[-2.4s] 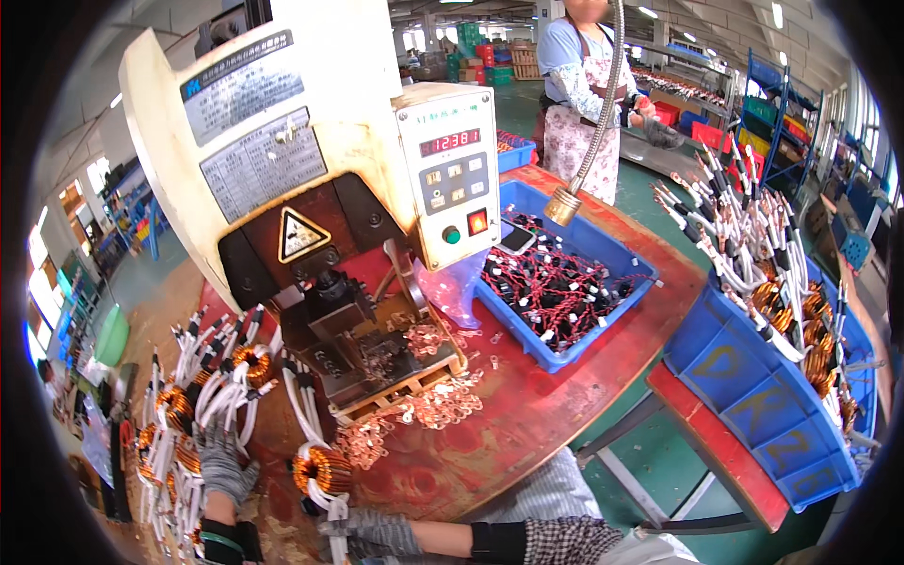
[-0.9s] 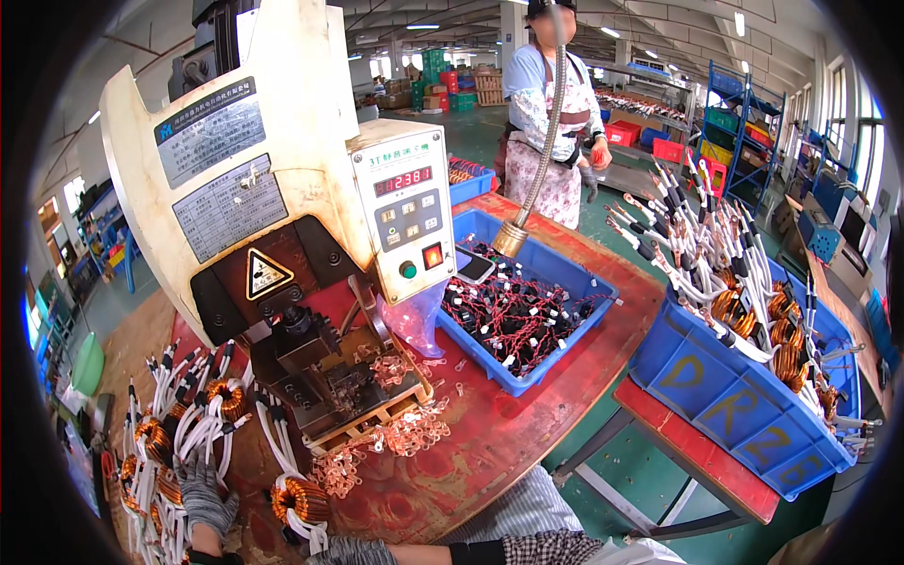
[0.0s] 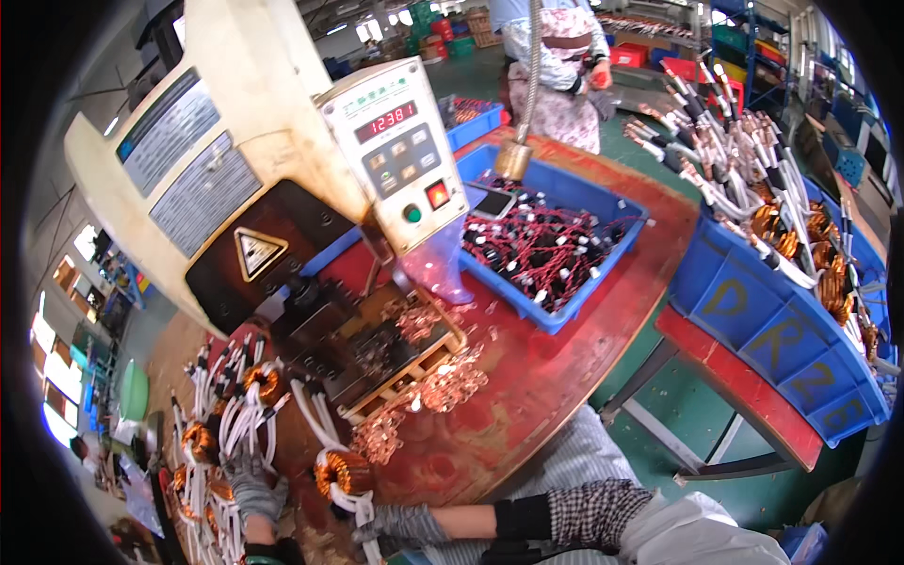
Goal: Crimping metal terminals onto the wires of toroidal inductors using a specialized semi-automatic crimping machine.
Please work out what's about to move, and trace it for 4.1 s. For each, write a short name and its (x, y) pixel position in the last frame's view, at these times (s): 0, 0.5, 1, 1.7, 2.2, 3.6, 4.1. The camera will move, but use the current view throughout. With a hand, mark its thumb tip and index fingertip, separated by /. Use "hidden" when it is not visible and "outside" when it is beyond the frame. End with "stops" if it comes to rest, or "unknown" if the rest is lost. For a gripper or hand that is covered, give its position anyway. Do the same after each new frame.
left hand: (287, 481)/(251, 445) (284, 477)/(275, 464) (308, 548)/(280, 521) (292, 554)/(275, 551) (288, 564)/(280, 559) (301, 563)/(270, 553) (278, 562)/(265, 555)
right hand: (350, 534)/(354, 529) (369, 530)/(361, 525) (373, 524)/(362, 520) (374, 526)/(361, 519) (372, 525)/(361, 522) (382, 527)/(370, 525) (351, 533)/(350, 531)

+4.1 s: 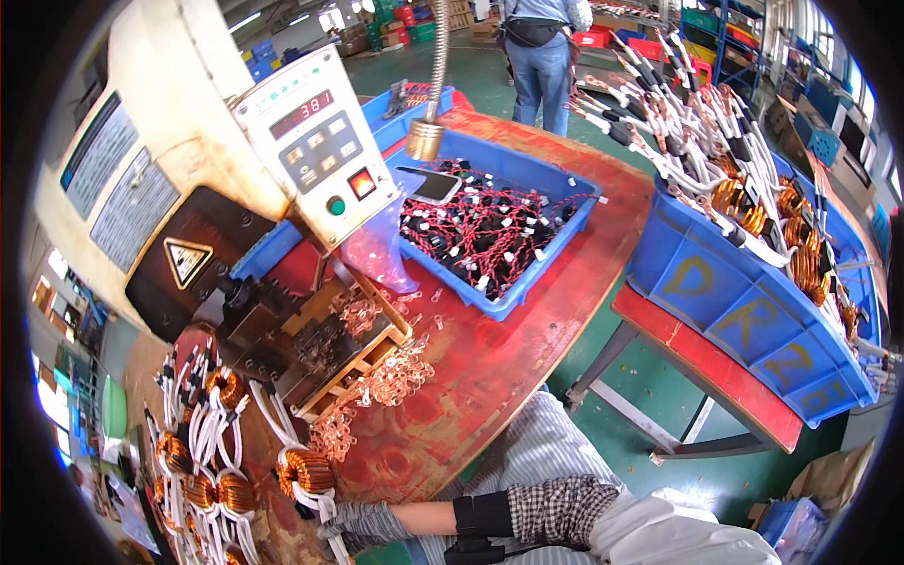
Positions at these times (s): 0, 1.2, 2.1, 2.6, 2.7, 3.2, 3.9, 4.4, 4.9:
left hand: outside/(252, 563) outside/(246, 564) (255, 542)/(244, 533) (263, 529)/(252, 522) (263, 541)/(253, 535) (278, 564)/(271, 559) outside/(222, 563) (257, 508)/(200, 481) (255, 523)/(204, 492)

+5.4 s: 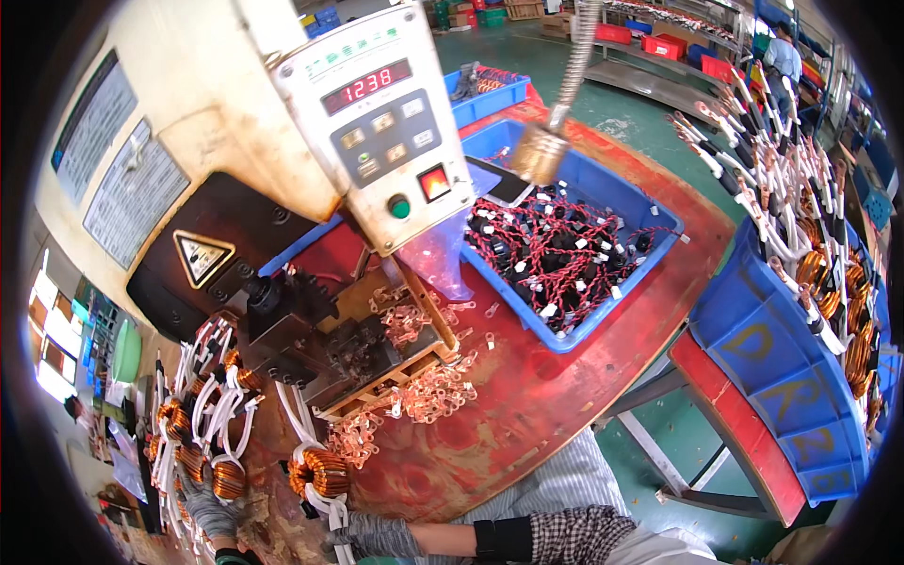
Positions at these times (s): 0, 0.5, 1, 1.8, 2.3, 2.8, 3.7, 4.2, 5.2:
copper toroidal inductor with white leads: (242, 370) (242, 370) (242, 370) (167, 386) (151, 396) (156, 382) stops
left hand: (244, 502)/(204, 462) (237, 499)/(202, 458) (234, 438)/(214, 418) (157, 423)/(140, 397) (147, 419)/(139, 407) (263, 419)/(250, 373) (316, 432)/(285, 383) (321, 432)/(293, 384) unknown
right hand: (328, 535)/(332, 535) (350, 535)/(345, 528) (345, 525)/(344, 520) (342, 537)/(344, 534) (332, 546)/(327, 543) (353, 549)/(326, 533) (363, 481)/(352, 460) (362, 473)/(352, 454) (350, 557)/(335, 539)

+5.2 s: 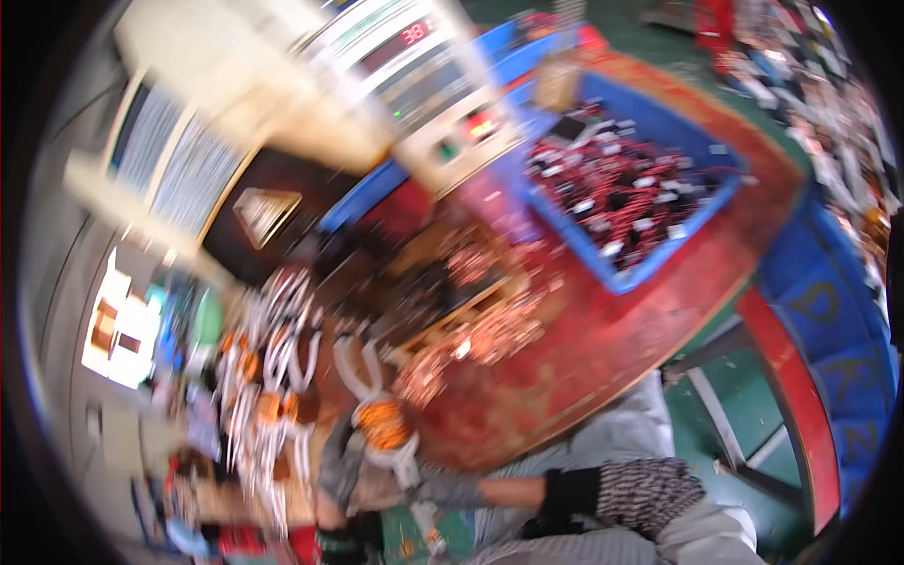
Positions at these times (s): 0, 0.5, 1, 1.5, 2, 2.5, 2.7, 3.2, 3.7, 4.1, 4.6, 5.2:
copper toroidal inductor with white leads: (381, 425) (402, 423) (372, 458) (353, 469) (343, 435) (342, 392) (354, 386) (319, 403) (316, 395) (317, 388) stops
small black ring sensor with red-black wire: hidden hidden hidden hidden hidden hidden hidden hidden hidden (595, 156) (612, 202) (607, 186)
right hand: (401, 497)/(390, 480) (423, 481)/(424, 477) (422, 527)/(408, 505) (473, 494)/(458, 482) (451, 464)/(445, 454) (450, 436)/(440, 410) (457, 387)/(481, 377) (581, 282)/(584, 282) (601, 231)/(593, 195) (610, 165)/(616, 173) (606, 208)/(611, 197) (613, 191)/(614, 175)

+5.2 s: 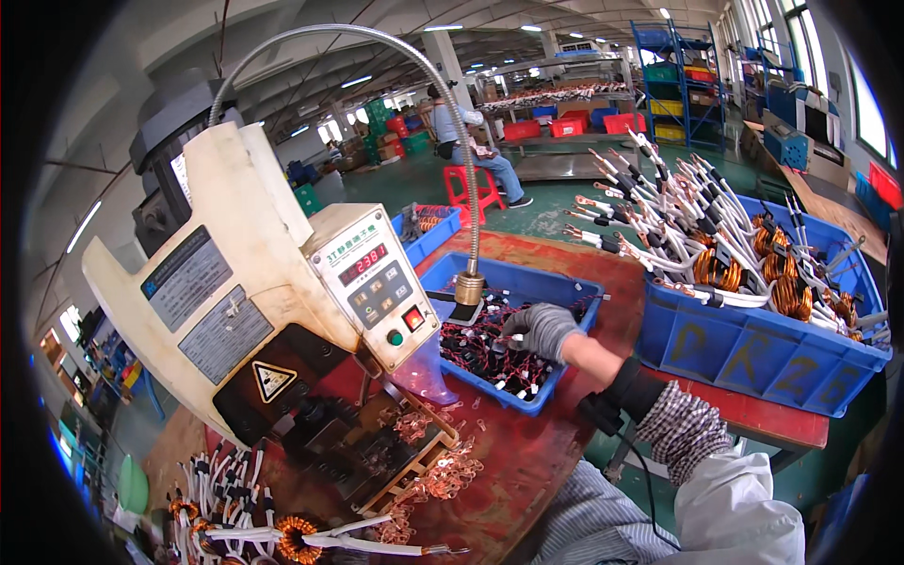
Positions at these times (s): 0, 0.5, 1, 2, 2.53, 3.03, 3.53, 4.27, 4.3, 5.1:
copper toroidal inductor with white leads: (298, 540) (302, 538) (307, 539) (301, 536) (299, 547) (301, 544) (278, 543) (278, 534) (276, 534) (290, 528)
small black ring sensor with red-black wire: (506, 340) (506, 320) (511, 325) (514, 297) (504, 338) (465, 475) (495, 466) (617, 449) (616, 449) (634, 467)
left hand: (285, 544)/(297, 520) (297, 549)/(314, 529) outside/(325, 523) (309, 541)/(321, 536) outside/(312, 538) outside/(309, 530) outside/(287, 532) (281, 556)/(274, 521) (282, 556)/(274, 520) (286, 555)/(292, 517)
right hand: (511, 342)/(509, 330) (511, 328)/(505, 323) (514, 343)/(515, 329) (505, 284)/(509, 295) (526, 308)/(508, 311) (507, 489)/(480, 450) (507, 449)/(497, 456) (645, 425)/(616, 439) (646, 425)/(617, 439) (663, 443)/(636, 455)

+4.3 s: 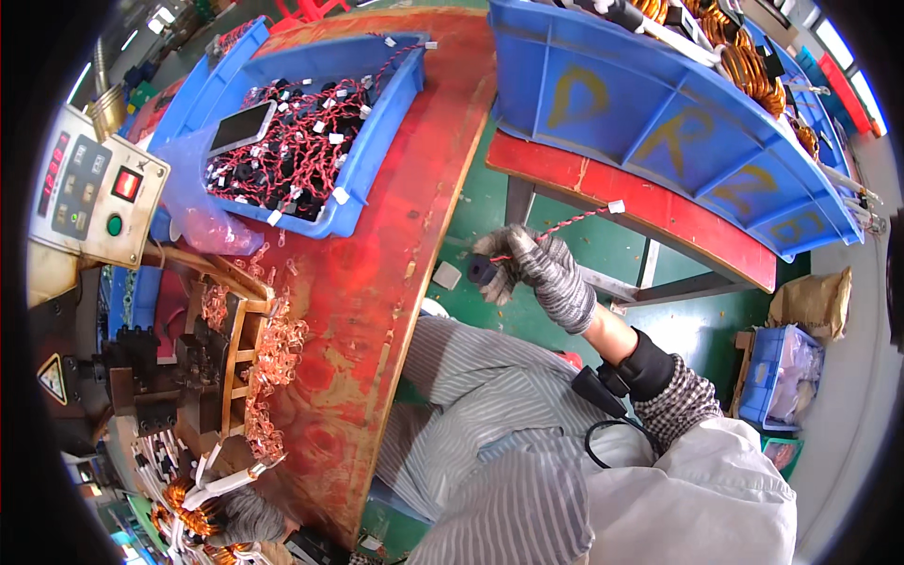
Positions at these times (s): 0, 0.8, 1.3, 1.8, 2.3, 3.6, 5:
copper toroidal inductor with white leads: (191, 507) (198, 488) (208, 481) (216, 490) (217, 494) (247, 472) (211, 498)
small black ring sensor with red-black wire: (482, 268) (515, 295) (510, 298) (483, 309) (290, 404) (245, 468) (234, 470)
left hand: (207, 528)/(183, 491) (214, 519)/(192, 474) (226, 519)/(202, 468) (240, 530)/(213, 463) (238, 538)/(212, 461) (250, 528)/(242, 444) (226, 548)/(198, 480)
right hand: (521, 228)/(481, 250) (554, 258)/(515, 274) (539, 263)/(505, 280) (509, 313)/(481, 293) (307, 420)/(284, 392) (266, 473)/(245, 467) (234, 352)/(252, 354)

